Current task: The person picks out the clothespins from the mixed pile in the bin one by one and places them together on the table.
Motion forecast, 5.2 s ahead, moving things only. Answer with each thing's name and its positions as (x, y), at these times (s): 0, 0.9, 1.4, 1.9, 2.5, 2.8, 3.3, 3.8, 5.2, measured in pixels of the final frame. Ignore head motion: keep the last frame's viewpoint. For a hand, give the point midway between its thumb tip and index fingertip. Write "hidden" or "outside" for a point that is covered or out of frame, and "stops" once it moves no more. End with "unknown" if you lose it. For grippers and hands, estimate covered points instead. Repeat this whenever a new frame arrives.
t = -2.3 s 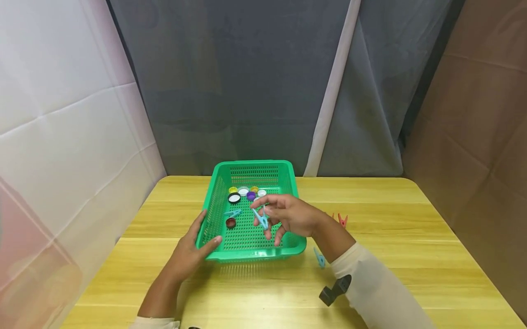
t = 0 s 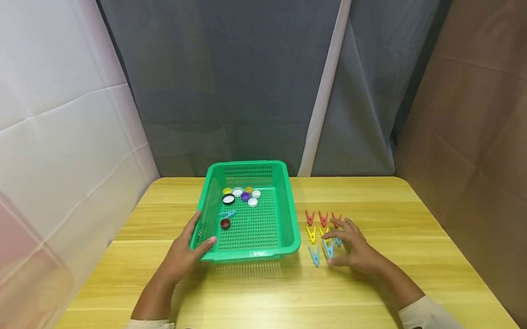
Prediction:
right hand: (312, 249) (313, 255) (317, 257) (317, 257) (317, 251) (314, 245) (300, 231) (278, 213) (218, 189)

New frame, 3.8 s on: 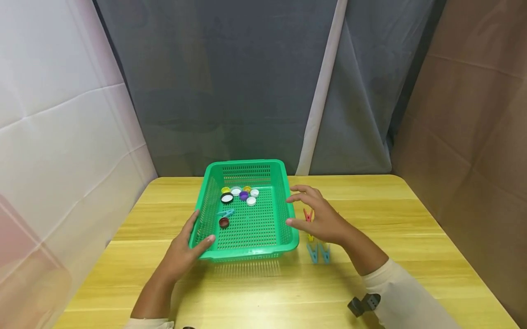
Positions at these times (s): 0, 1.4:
right hand: (276, 212) (217, 188)

